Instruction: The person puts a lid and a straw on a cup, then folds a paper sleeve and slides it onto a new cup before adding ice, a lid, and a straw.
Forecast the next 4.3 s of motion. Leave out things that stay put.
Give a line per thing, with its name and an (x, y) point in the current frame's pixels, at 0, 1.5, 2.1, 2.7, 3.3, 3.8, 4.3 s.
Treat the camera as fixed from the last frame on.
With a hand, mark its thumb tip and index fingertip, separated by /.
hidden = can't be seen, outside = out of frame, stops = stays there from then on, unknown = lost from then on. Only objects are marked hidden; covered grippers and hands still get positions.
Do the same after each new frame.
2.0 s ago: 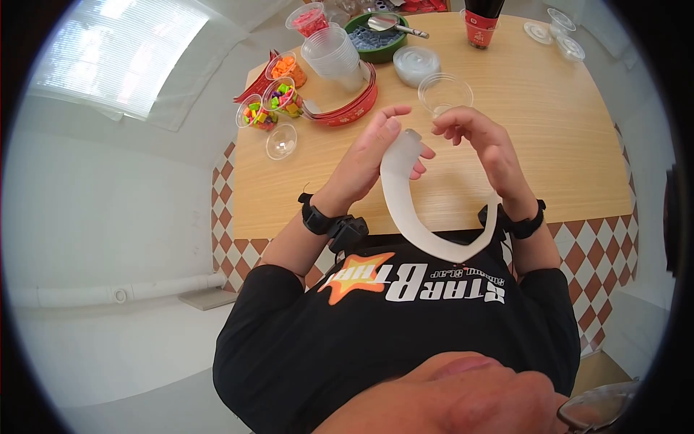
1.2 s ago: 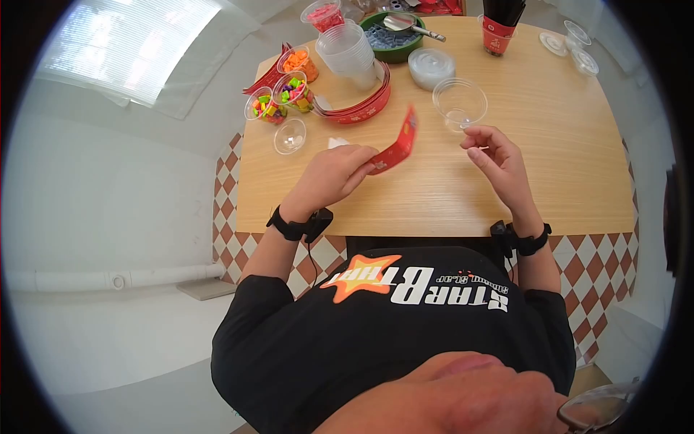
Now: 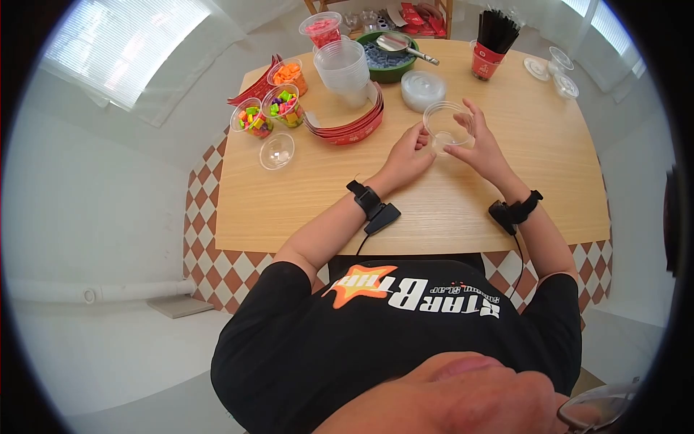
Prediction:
clear plastic cup: (447, 127) (387, 40) (422, 109) (441, 172) (444, 175) (443, 172) (438, 170)
left hand: (435, 154)/(430, 126) (425, 141)/(429, 135) (407, 123)/(417, 127) (416, 138)/(433, 139) (412, 141)/(430, 141) (421, 147)/(438, 148) (422, 144)/(439, 149)
right hand: (447, 147)/(466, 100) (392, 58)/(414, 35) (426, 135)/(447, 112) (528, 247)/(551, 226) (565, 328)/(569, 324) (559, 306)/(561, 303) (533, 238)/(530, 231)

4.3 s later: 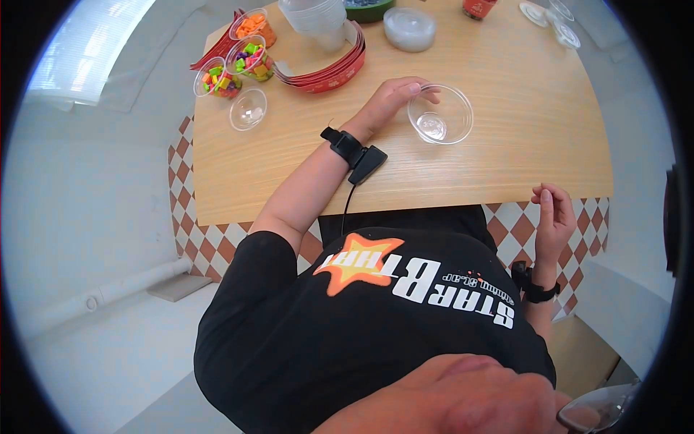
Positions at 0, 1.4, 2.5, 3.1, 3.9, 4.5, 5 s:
red paper cup sleeve: (331, 81) (373, 78) (413, 221) (426, 245) (428, 243) (433, 247) (453, 122)
left hand: (418, 86)/(437, 91) (355, 97)/(347, 92) (397, 109)/(434, 118) (434, 118)/(450, 159) (439, 124)/(446, 161) (445, 125)/(450, 162) (312, 67)/(330, 40)
right hand: (545, 193)/(541, 185) (484, 116)/(490, 75) (505, 134)/(487, 76) (466, 126)/(465, 120) (466, 133)/(468, 121) (464, 136)/(472, 128) (545, 139)/(494, 65)

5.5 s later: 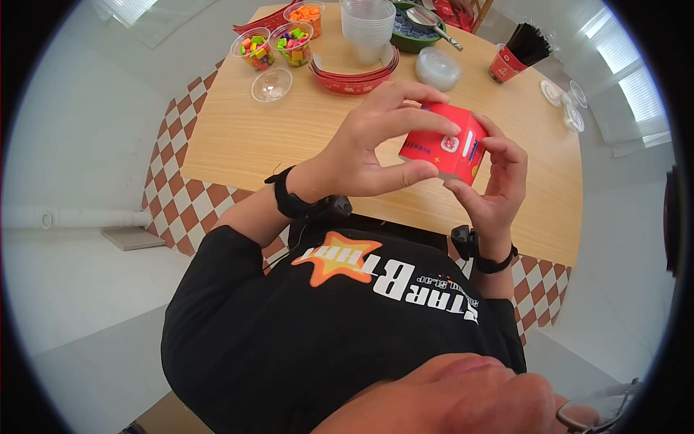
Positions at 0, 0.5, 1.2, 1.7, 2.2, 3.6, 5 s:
red paper cup sleeve: (442, 142) (443, 153) (444, 157) (444, 152) (444, 156) (447, 151) (447, 157)
left hand: (431, 176)/(449, 126) (420, 181)/(452, 158) (428, 189)/(454, 162) (433, 164)/(458, 146) (429, 168)/(455, 149) (430, 163)/(466, 139) (446, 179)/(459, 148)
right hand: (440, 181)/(485, 135) (438, 202)/(490, 154) (441, 207)/(489, 159) (444, 177)/(476, 158) (449, 179)/(476, 166) (462, 163)/(478, 152) (451, 190)/(471, 146)

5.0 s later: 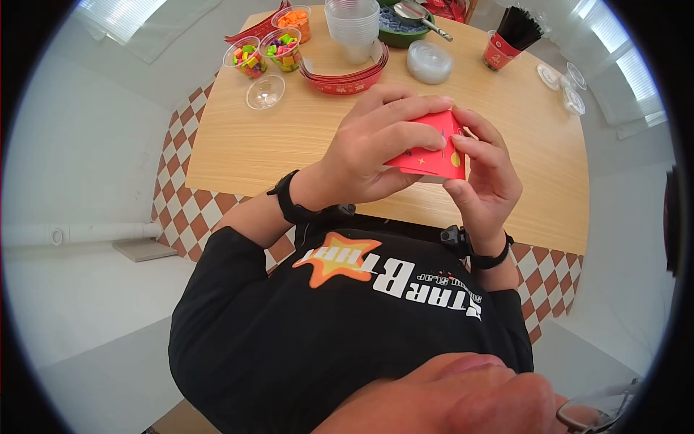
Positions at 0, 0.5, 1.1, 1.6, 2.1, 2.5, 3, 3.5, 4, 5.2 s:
red paper cup sleeve: (432, 150) (423, 151) (420, 154) (416, 149) (388, 109) (397, 115) (391, 121) stops
clear plastic cup: hidden hidden hidden hidden (435, 136) (421, 92) (404, 109) stops
left hand: (433, 172)/(442, 139) (415, 135)/(427, 117) (412, 126)/(413, 121) (405, 122)/(407, 117) (378, 91)/(385, 93) (372, 66)/(406, 79) (387, 75)/(413, 84) (388, 81)/(415, 87) stops
right hand: (438, 183)/(456, 136) (438, 148)/(443, 117) (430, 137)/(434, 131) (427, 132)/(431, 120) (423, 151)/(447, 97) (410, 113)/(443, 49) (406, 52)/(423, 15) (436, 16)/(436, 13) (434, 15)/(424, 2) (427, 20)/(422, 10)

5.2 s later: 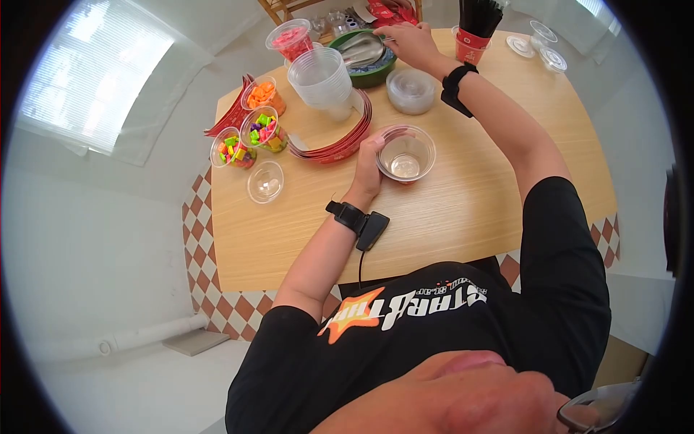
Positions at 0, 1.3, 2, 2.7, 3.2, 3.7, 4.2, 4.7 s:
right hand: (389, 46)/(378, 37) (396, 45)/(391, 36) (386, 39)/(375, 31) (389, 39)/(381, 33) (390, 39)/(384, 31) (391, 40)/(388, 36) (393, 40)/(393, 35) (391, 46)/(389, 44)

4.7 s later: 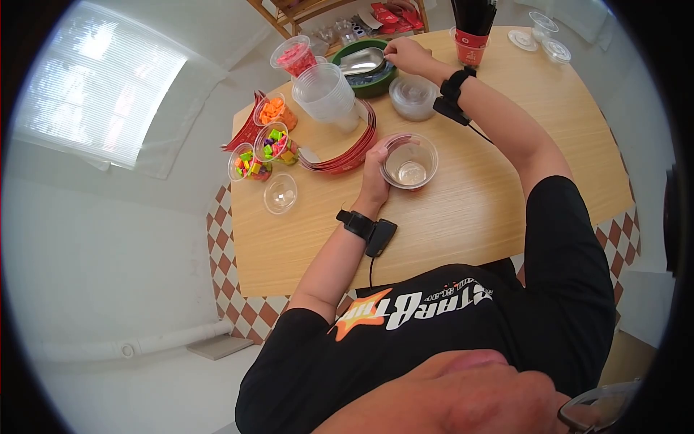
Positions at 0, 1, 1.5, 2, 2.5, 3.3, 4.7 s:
metal ice scoop: (362, 62) (423, 108) (385, 51) (369, 51) stops
clear flat plastic lid: hidden hidden hidden (405, 96) (405, 96) (404, 100) (408, 170)
right hand: (387, 57)/(386, 56) (461, 79)/(451, 70) (416, 41)/(411, 36) (406, 75)/(396, 59) (421, 108)/(421, 103) (424, 93)/(425, 88) (408, 199)/(395, 140)

